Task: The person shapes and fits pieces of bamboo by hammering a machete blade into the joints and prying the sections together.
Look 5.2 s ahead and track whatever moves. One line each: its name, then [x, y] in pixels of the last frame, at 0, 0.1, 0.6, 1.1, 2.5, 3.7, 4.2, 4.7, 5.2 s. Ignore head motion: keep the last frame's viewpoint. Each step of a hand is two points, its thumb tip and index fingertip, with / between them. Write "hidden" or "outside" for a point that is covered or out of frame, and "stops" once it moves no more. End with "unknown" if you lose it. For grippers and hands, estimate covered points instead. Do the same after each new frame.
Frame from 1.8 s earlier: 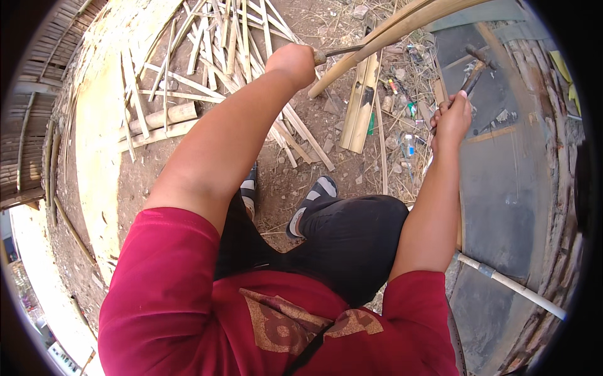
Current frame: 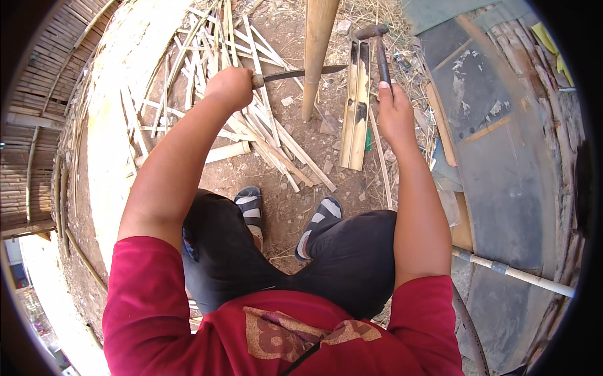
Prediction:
machete with wooden handle: [287, 74] [291, 74] [291, 79] [293, 78] [300, 82] [288, 85] [288, 88] [285, 94] [286, 95]
hammer with dark handle: [383, 61] [380, 63] [363, 82] [379, 64] [394, 49] [374, 56] [350, 79] [347, 83] [360, 66]
wide split bamboo piece: [318, 38] [324, 39] [333, 17] [321, 18] [348, 29] [313, 41] [315, 44] stops
narrow split bamboo piece: [309, 38] [314, 39] [321, 16] [309, 17] [333, 25] [303, 41] [304, 44] stops
left hand: [243, 88]/[243, 86] [253, 91]/[247, 86] [260, 92]/[255, 88] [253, 91]/[250, 90] [264, 97]/[261, 94] [253, 101]/[252, 98] [253, 103]/[252, 101] [253, 107]/[252, 105] [253, 111]/[254, 109]
right hand: [382, 83]/[379, 96] [376, 88]/[374, 99] [369, 100]/[371, 109] [373, 93]/[372, 102] [383, 82]/[380, 94] [367, 85]/[367, 98] [354, 91]/[358, 105] [353, 98]/[359, 109] [361, 88]/[362, 103]

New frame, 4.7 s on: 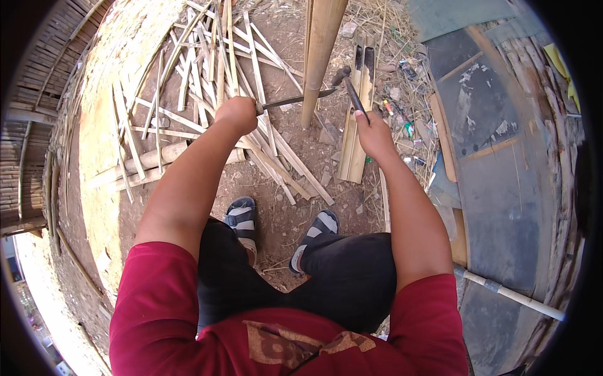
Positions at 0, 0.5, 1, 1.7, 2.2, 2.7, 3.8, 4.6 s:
machete with wooden handle: [285, 102] [286, 102] [287, 104] [281, 109] [284, 115] [289, 114] [276, 123] [273, 126]
hammer with dark handle: [353, 94] [370, 77] [352, 93] [365, 89] [337, 117] [343, 124] [383, 135] [348, 146]
wide split bamboo piece: [320, 47] [321, 51] [326, 54] [304, 57] [324, 61] [335, 69] [296, 78] [288, 67]
narrow split bamboo piece: [308, 47] [309, 51] [313, 54] [294, 57] [311, 61] [322, 67] hidden hidden
left hand: [250, 114]/[249, 111] [250, 118]/[251, 115] [253, 119]/[251, 117] [249, 125]/[247, 122] [252, 127]/[252, 125] [260, 127]/[257, 127] [251, 134]/[245, 132] [249, 135]/[244, 135]
right hand: [360, 111]/[364, 122] [369, 102]/[368, 116] [354, 111]/[357, 124] [358, 112]/[358, 123] [344, 124]/[349, 136] [349, 135]/[351, 146] [392, 152]/[394, 165] [369, 164]/[379, 170]

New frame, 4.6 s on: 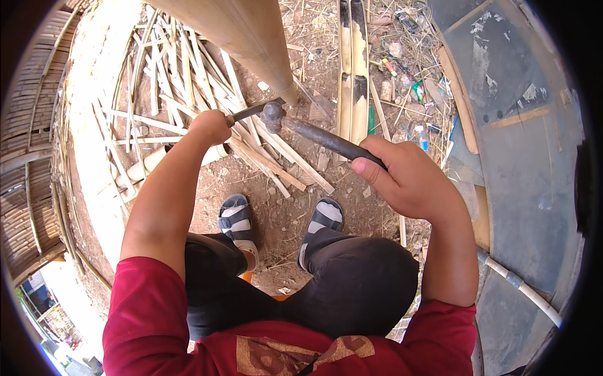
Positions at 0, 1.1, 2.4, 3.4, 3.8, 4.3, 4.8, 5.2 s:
machete with wooden handle: [250, 112] [255, 104] [215, 119] [215, 243] [281, 138] [320, 144] [311, 141] [292, 141]
hammer with dark handle: [325, 139] [332, 73] [405, 268] hidden hidden hidden hidden hidden
wide split bamboo piece: [256, 39] [296, 24] [406, 92] stops
narrow split bamboo piece: hidden [285, 24] [378, 68] stops
left hand: [224, 129]/[219, 128] [227, 119]/[222, 120] [196, 187]/[183, 183] [262, 320]/[255, 272] unknown
right hand: [357, 164]/[375, 167] [354, 99]/[365, 116] [400, 281]/[402, 282] [249, 325]/[237, 299] [283, 224]/[288, 222] [300, 222]/[299, 222] [300, 226]/[300, 227] [296, 232]/[294, 232]

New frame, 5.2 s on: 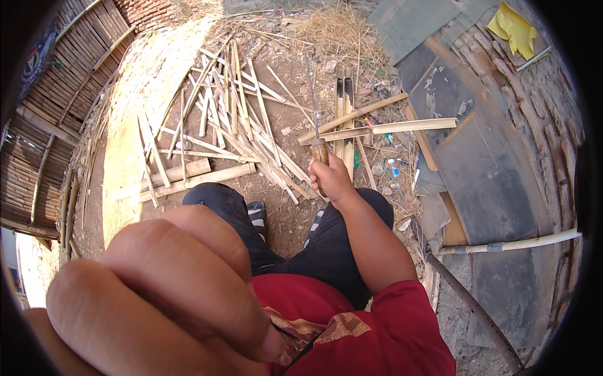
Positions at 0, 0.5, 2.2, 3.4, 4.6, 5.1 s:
machete with wooden handle: [315, 115] [308, 116] [299, 121] [301, 120] hidden hidden

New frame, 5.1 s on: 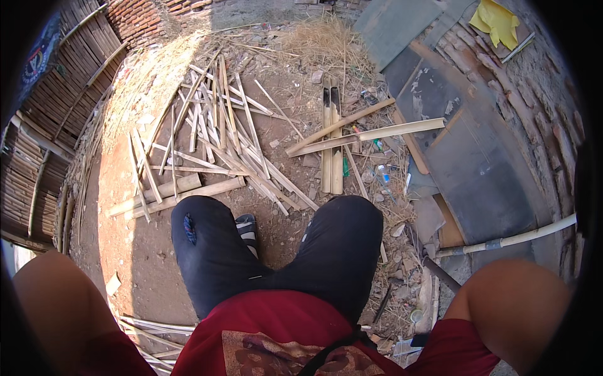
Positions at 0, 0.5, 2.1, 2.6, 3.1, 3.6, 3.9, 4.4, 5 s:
machete with wooden handle: hidden [430, 107] [371, 96] [358, 41] [375, 54] [303, 105] [311, 103] [309, 80] [349, 65]
wide split bamboo piece: [360, 136] [360, 136] [350, 116] [333, 77] [306, 70] [176, 53] [163, 51] [73, 93] [249, 78]
narrow split bamboo piece: [339, 124] [339, 124] [339, 124] [307, 102] [287, 142] [265, 119] [268, 117] [271, 107] [329, 71]

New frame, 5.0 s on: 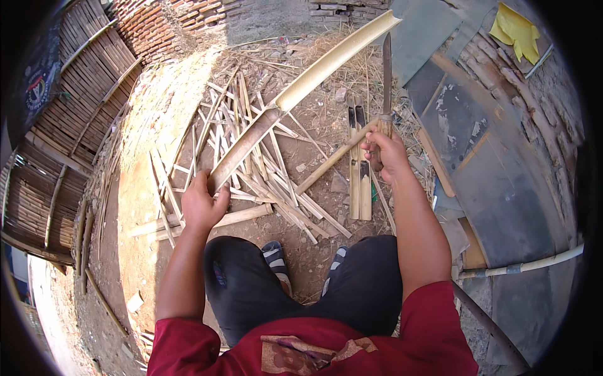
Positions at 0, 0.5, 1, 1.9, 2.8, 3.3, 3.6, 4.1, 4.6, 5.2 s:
machete with wooden handle: [387, 96] [442, 108] [456, 103] [415, 69] [401, 80] [397, 85] [397, 87] [397, 86] stops
wide split bamboo piece: [281, 105] [323, 137] [368, 139] [355, 111] [356, 117] [358, 115] [357, 117] [356, 117] [355, 118] [369, 125]
left hand: [223, 185]/[207, 171] [253, 195]/[241, 178] [335, 156]/[315, 107] [351, 137]/[348, 130] [352, 140]/[345, 139] [353, 141]/[349, 136] [354, 141]/[350, 137] [353, 141]/[347, 137] [352, 142]/[349, 136] [341, 163]/[340, 144]
right hand: [369, 132]/[371, 128] [404, 103]/[404, 106] [404, 108]/[415, 114] [424, 126]/[418, 127] [410, 142]/[402, 120] [405, 140]/[393, 124] [404, 142]/[392, 124] [401, 145]/[392, 126] [392, 149]/[384, 126] [377, 148]/[384, 120]

